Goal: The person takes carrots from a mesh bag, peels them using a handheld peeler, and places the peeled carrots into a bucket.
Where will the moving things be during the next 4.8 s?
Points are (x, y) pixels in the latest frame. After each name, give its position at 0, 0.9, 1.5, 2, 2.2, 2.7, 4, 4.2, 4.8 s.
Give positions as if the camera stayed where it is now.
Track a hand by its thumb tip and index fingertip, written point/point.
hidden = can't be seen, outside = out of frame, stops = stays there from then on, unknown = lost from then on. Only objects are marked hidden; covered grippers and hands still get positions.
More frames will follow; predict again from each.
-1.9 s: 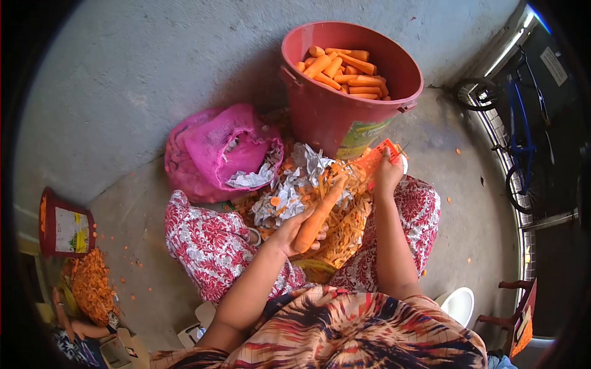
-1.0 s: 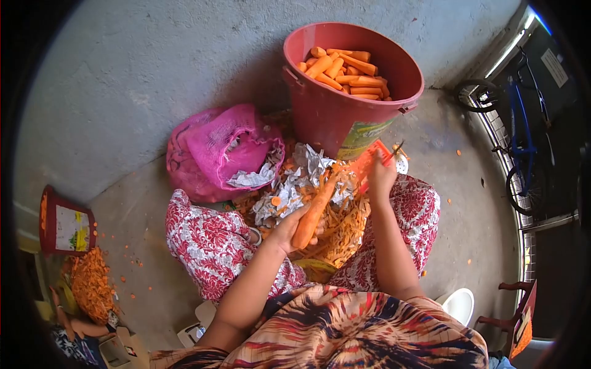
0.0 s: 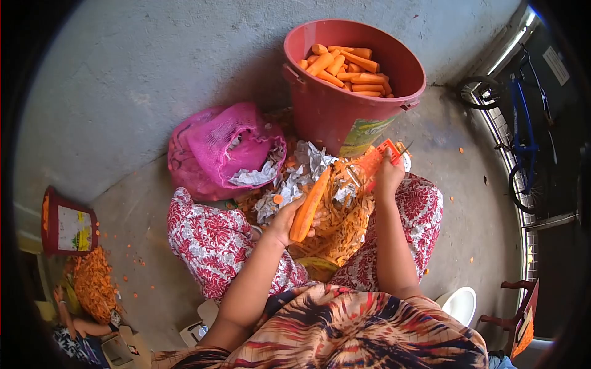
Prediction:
long slender carrot: (310, 205) (312, 207) (305, 198) (306, 194) (316, 202) (325, 207) (301, 196) (300, 198) (346, 188)
orange grater-style peeler: (371, 162) (360, 167) (341, 205) (330, 216) (328, 225) (327, 210) (326, 225) (326, 228) (325, 246)
small red-handled knife: (402, 153) (384, 162) (344, 181) (332, 191) hidden hidden (319, 198) (320, 200) hidden
left hand: (304, 197)/(318, 204) (305, 197)/(321, 203) (310, 200)/(310, 196) (312, 203)/(304, 198) (322, 211)/(320, 203) (319, 232)/(329, 201) (312, 197)/(305, 198) (319, 202)/(312, 199) (346, 200)/(346, 180)
right hand: (388, 150)/(385, 153) (370, 158)/(368, 164) (343, 186)/(338, 182) (327, 202)/(325, 200) (321, 209)/(322, 211) (323, 188)/(317, 185) (315, 211)/(318, 209) (319, 213)/(324, 213) (311, 238)/(316, 234)

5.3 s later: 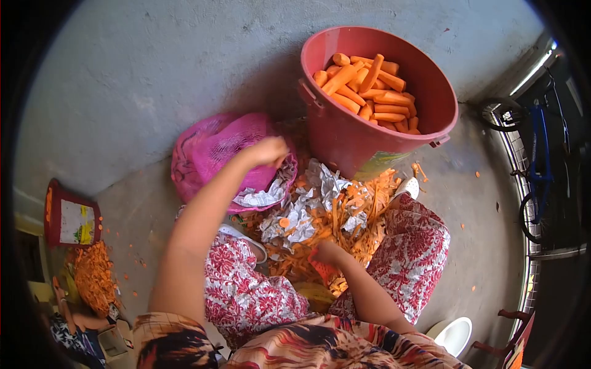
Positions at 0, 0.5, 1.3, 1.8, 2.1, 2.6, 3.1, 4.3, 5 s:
thick tapered carrot: hidden hidden hidden hidden hidden (238, 160) (267, 213) (311, 232) (318, 247)
orange grater-style peeler: (322, 268) (317, 257) (308, 252) (306, 247) (309, 251) (311, 250) (330, 262) (331, 271) (356, 247)
small red-handled knife: hidden (305, 238) (303, 236) (303, 234) (306, 237) (305, 233) (325, 234) (323, 242) (357, 216)
pink mesh bag: (233, 161) (235, 161) (237, 167) (237, 169) (238, 169) (235, 156) (234, 173) stops
left hand: (286, 152)/(279, 162) (219, 146)/(220, 140) (228, 148)/(226, 149) (230, 150)/(229, 149) (231, 150)/(230, 150) (233, 151)/(236, 151) (251, 202)/(267, 208) (297, 231)/(316, 236) (306, 241)/(320, 250)
right hand: (312, 260)/(317, 257) (307, 245)/(314, 246) (300, 241)/(309, 243) (298, 236)/(306, 240) (301, 241)/(309, 243) (303, 239)/(312, 240) (322, 242)/(325, 243) (331, 253)/(337, 248) (362, 227)/(367, 227)

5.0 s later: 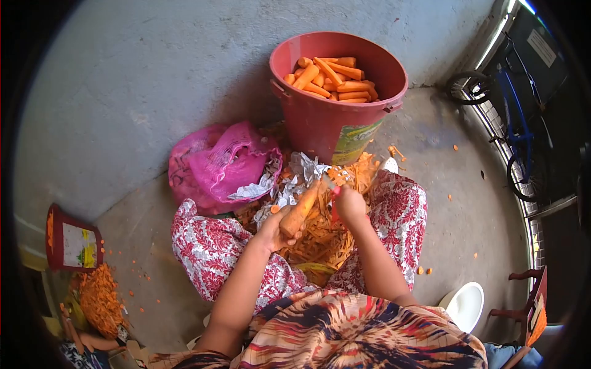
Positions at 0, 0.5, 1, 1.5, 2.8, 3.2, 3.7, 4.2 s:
thick tapered carrot: (299, 209) (300, 205) (299, 207) (295, 201) (288, 196) (297, 203) (297, 201) (290, 196)
orange grater-style peeler: (336, 213) (324, 226) (338, 206) (329, 200) (318, 231) (317, 232) (334, 207) (318, 237)
small red-handled knife: (331, 185) (312, 202) (339, 182) (348, 180) (305, 208) (305, 208) (337, 184) (301, 214)
left hand: (288, 205)/(301, 212) (291, 204)/(296, 203) (291, 209)/(296, 206) (286, 201)/(297, 205) (281, 196)/(294, 199) (287, 200)/(299, 207) (287, 203)/(300, 208) (281, 195)/(294, 200)
right hand: (338, 193)/(342, 194) (322, 209)/(325, 207) (344, 191)/(347, 193) (336, 179)/(334, 187) (314, 216)/(317, 213) (315, 215)/(319, 214) (338, 192)/(342, 193) (310, 221)/(313, 218)

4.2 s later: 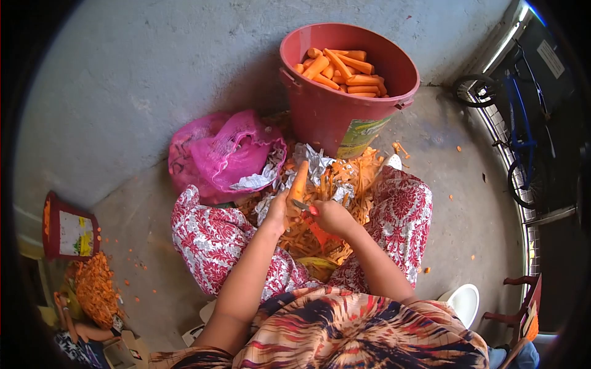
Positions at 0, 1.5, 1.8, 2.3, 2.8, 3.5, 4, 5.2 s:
thick tapered carrot: (296, 189) (305, 192) (311, 201) (302, 186) (304, 189) (302, 192) (309, 210) (313, 216)
orange grater-style peeler: (322, 232) (322, 228) (338, 210) (324, 226) (322, 227) (344, 192) (321, 187) (321, 195)
small red-handled knife: (307, 208) (311, 202) (335, 182) (315, 201) (312, 200) (357, 174) (350, 165) (347, 169)
left hand: (287, 187)/(300, 193) (294, 190)/(306, 198) (297, 199)/(308, 209) (291, 186)/(305, 192) (293, 188)/(306, 196) (292, 190)/(302, 196) (302, 193)/(317, 200) (307, 197)/(321, 206)
right hand: (315, 215)/(318, 212) (321, 210)/(324, 208) (341, 190)/(344, 191) (321, 204)/(325, 206) (321, 208)/(324, 207) (351, 177)/(355, 182) (337, 163)/(330, 170) (333, 169)/(329, 177)

